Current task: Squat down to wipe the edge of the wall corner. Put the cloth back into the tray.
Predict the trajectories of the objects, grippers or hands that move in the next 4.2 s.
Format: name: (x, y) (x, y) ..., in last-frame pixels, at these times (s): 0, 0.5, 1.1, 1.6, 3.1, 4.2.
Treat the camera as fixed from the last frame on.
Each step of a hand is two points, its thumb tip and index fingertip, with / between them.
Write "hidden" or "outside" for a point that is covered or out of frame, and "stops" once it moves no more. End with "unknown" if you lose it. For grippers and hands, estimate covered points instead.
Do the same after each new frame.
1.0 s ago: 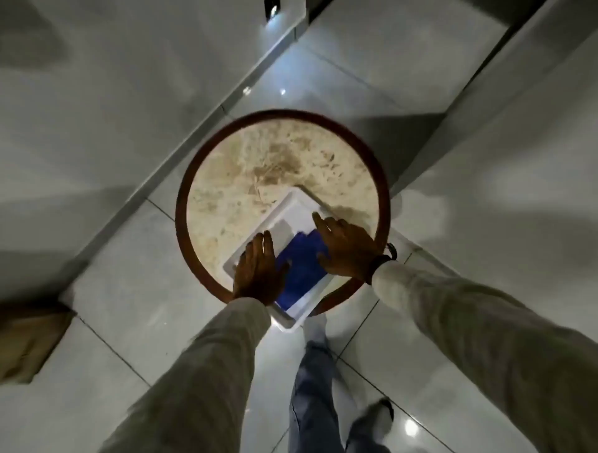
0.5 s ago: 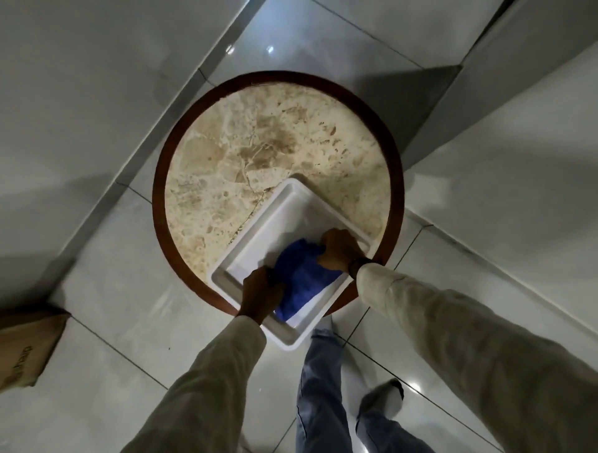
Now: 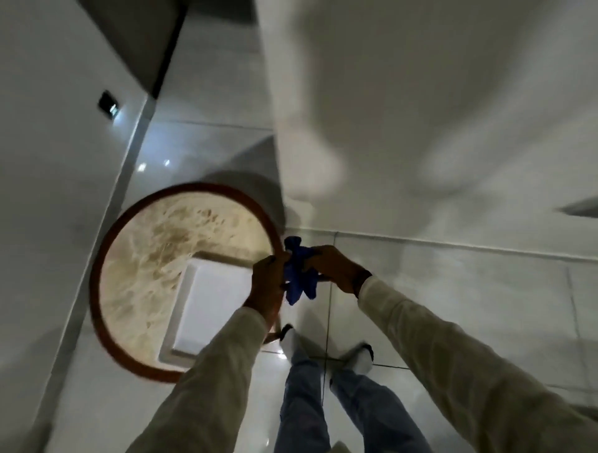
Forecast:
blue cloth: (299, 271) (445, 282) (383, 255) (368, 241) (378, 241) (430, 241)
left hand: (289, 257)/(295, 262) (425, 260)/(423, 265) (387, 241)/(403, 233) (385, 238)/(405, 235) (385, 235)/(404, 235) (419, 255)/(430, 239)
right hand: (304, 268)/(300, 263) (451, 285)/(443, 278) (385, 256)/(386, 255) (360, 236)/(363, 234) (371, 240)/(373, 238) (421, 252)/(424, 237)

